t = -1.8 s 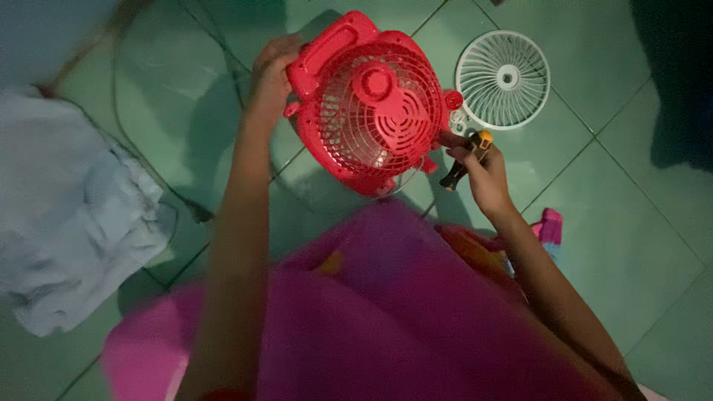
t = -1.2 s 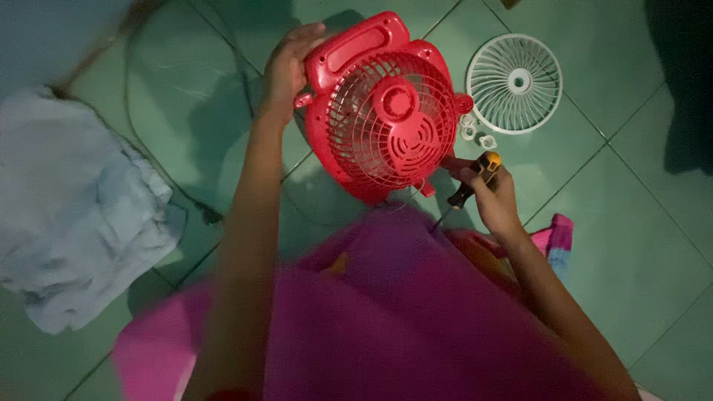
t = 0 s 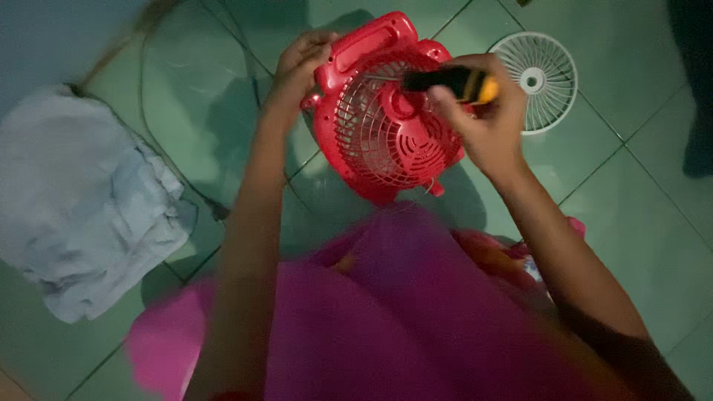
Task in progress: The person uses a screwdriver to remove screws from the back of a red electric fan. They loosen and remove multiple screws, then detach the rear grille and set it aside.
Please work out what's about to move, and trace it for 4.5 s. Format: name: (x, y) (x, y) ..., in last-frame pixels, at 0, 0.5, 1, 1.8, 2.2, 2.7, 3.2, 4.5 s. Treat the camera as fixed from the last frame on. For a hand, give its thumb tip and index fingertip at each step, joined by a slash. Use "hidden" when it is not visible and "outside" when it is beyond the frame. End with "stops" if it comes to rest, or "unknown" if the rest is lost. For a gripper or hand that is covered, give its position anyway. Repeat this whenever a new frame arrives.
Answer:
red electric fan: (387, 111) (385, 109) (384, 114) (387, 126) (378, 127) (377, 122) (384, 124) (380, 129)
black and yellow screwdriver: (437, 81) (366, 99) (326, 120) (318, 117) (314, 115) (313, 116) hidden hidden
left hand: (327, 49)/(333, 36) (324, 48)/(333, 37) (315, 69)/(316, 60) (320, 133)/(313, 105) (327, 132)/(312, 105) (325, 119)/(316, 108) (317, 119)/(305, 128) (336, 127)/(321, 104)
right hand: (432, 94)/(449, 75) (351, 114)/(366, 82) (328, 133)/(318, 105) (311, 117)/(338, 109) (332, 122)/(315, 110) (334, 121)/(286, 112) (322, 113)/(330, 102) (315, 118)/(303, 91)

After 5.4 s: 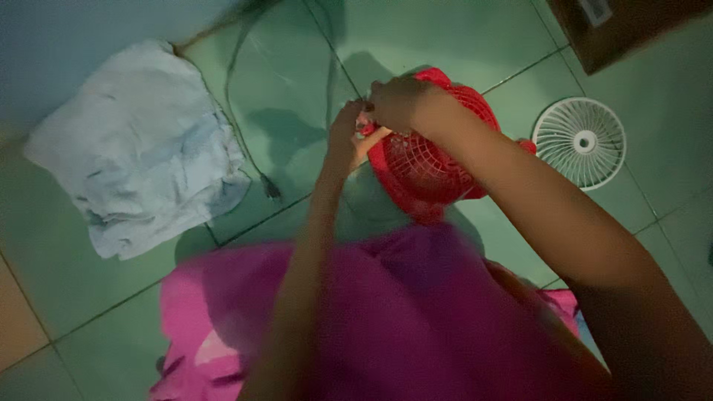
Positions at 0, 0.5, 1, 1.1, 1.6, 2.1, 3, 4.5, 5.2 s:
black and yellow screwdriver: hidden (365, 111) (366, 113) (367, 113) (368, 114) (376, 129) (369, 122) (371, 115) hidden
left hand: (386, 127)/(372, 107) (378, 128)/(366, 117) (397, 124)/(380, 112) (386, 127)/(373, 113) (382, 125)/(374, 107) (393, 131)/(375, 112) (383, 125)/(371, 122) (376, 127)/(374, 125) (385, 125)/(367, 123)
right hand: (385, 123)/(369, 109) (368, 125)/(355, 94) (372, 117)/(381, 95) (368, 117)/(375, 89) (369, 141)/(362, 103) (379, 121)/(390, 117) (382, 113)/(385, 93) (374, 121)/(372, 94) (383, 118)/(394, 109)

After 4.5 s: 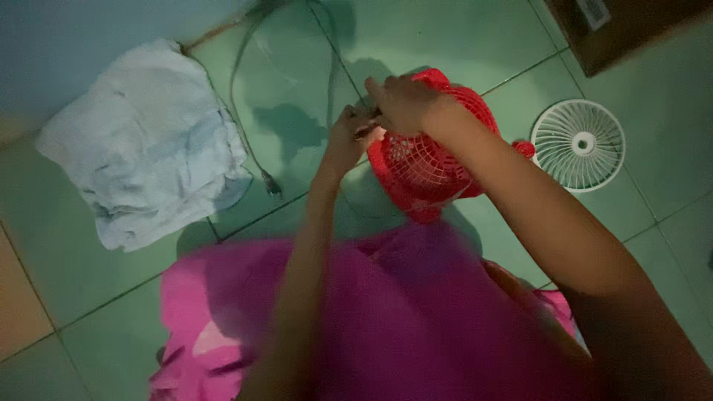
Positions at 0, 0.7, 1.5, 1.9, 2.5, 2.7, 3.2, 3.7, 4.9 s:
left hand: (381, 126)/(379, 124) (390, 124)/(373, 122) (380, 122)/(373, 113) (387, 120)/(369, 120) (386, 131)/(379, 116) (386, 132)/(372, 121) (390, 123)/(374, 122) (384, 128)/(376, 113) (380, 120)/(366, 108)
right hand: (379, 120)/(378, 93) (388, 117)/(399, 109) (364, 122)/(379, 95) (366, 106)/(399, 105) (377, 116)/(371, 94) (389, 128)/(365, 97) (382, 113)/(393, 98) (382, 129)/(363, 90) (359, 127)/(376, 99)

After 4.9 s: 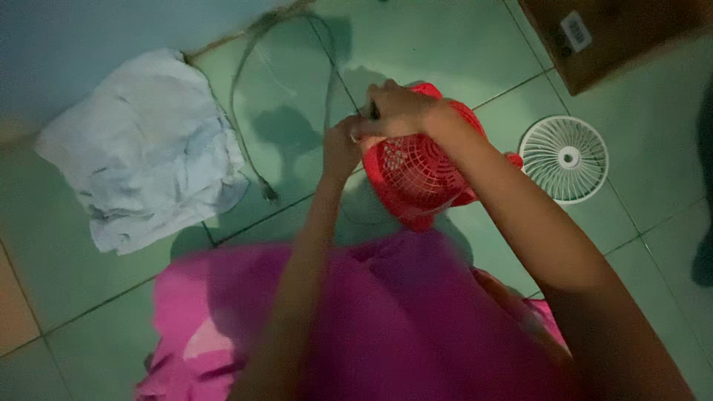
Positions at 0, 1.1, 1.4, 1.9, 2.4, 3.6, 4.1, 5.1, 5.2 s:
black and yellow screwdriver: (374, 113) hidden hidden (383, 117) hidden hidden (384, 113) (376, 133) (379, 127)
left hand: (380, 128)/(368, 116) (390, 128)/(373, 119) (390, 136)/(373, 125) (388, 138)/(375, 133) (386, 133)/(368, 114) (391, 140)/(377, 123) (389, 137)/(368, 133) (379, 144)/(367, 134) (380, 146)/(370, 131)
right hand: (360, 134)/(378, 108) (365, 106)/(392, 104) (386, 123)/(387, 117) (364, 122)/(383, 103) (366, 127)/(383, 101) (378, 128)/(378, 96) (369, 129)/(390, 97) (377, 138)/(360, 120) (372, 130)/(366, 117)

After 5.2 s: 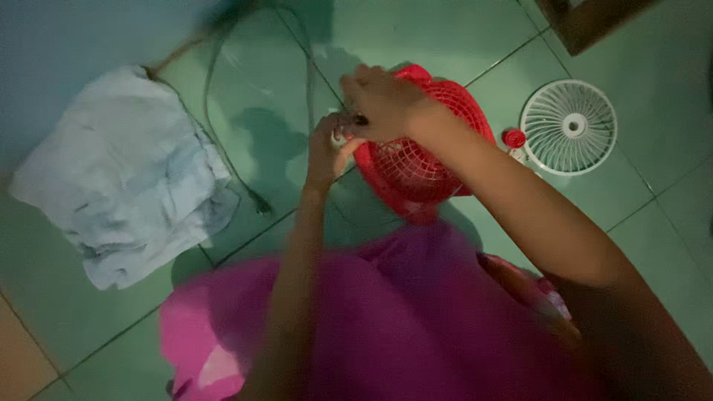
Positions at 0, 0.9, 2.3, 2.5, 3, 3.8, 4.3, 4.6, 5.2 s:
black and yellow screwdriver: (361, 119) hidden (362, 121) (379, 122) (523, 122) (398, 109) (394, 115) (387, 129) (389, 139)
left hand: (366, 138)/(353, 123) (365, 137)/(350, 128) (339, 136)/(343, 151) (346, 129)/(341, 134) (355, 125)/(361, 118) (356, 121)/(358, 115) (358, 120)/(356, 112) (356, 119)/(360, 111) (354, 126)/(361, 119)
right hand: (354, 124)/(345, 110) (349, 124)/(349, 110) (355, 140)/(354, 112) (373, 139)/(377, 113) (569, 111)/(541, 125) (386, 121)/(400, 92) (380, 131)/(397, 100) (384, 147)/(387, 114) (385, 145)/(400, 128)

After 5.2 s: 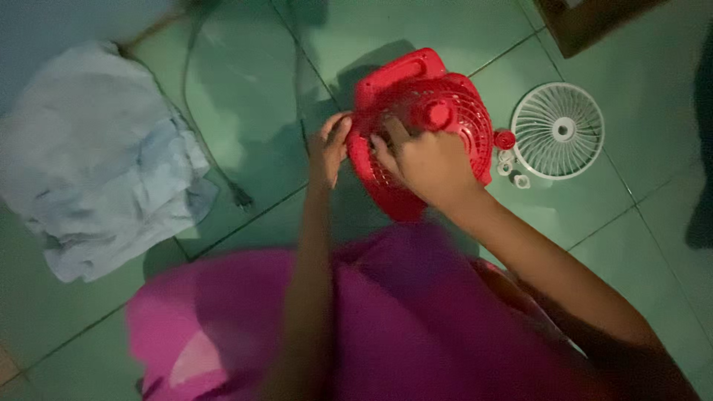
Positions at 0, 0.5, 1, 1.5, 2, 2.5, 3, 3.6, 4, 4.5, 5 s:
red electric fan: (419, 135) (429, 141) (431, 139) (431, 147) (419, 142) (411, 138) (410, 135) (412, 137) stops
black and yellow screwdriver: (382, 138) (390, 156) (398, 162) (393, 135) (371, 131) hidden hidden hidden hidden (356, 129) (357, 139)
left hand: (345, 122)/(352, 115) (346, 129)/(361, 120) (357, 137)/(361, 121) (378, 165)/(369, 150) (364, 155)/(358, 140) (352, 147)/(336, 134) (355, 156)/(344, 139) (359, 157)/(351, 143) (359, 158)/(346, 143) (362, 159)/(354, 148) (363, 158)/(347, 140)
right hand: (377, 144)/(393, 127) (394, 159)/(407, 156) (401, 164)/(412, 162) (377, 147)/(406, 134) (376, 149)/(361, 128) (340, 115)/(351, 101) (345, 114)/(358, 112) (347, 115)/(349, 96) (350, 124)/(347, 72) (349, 137)/(349, 93) (347, 141)/(331, 71)

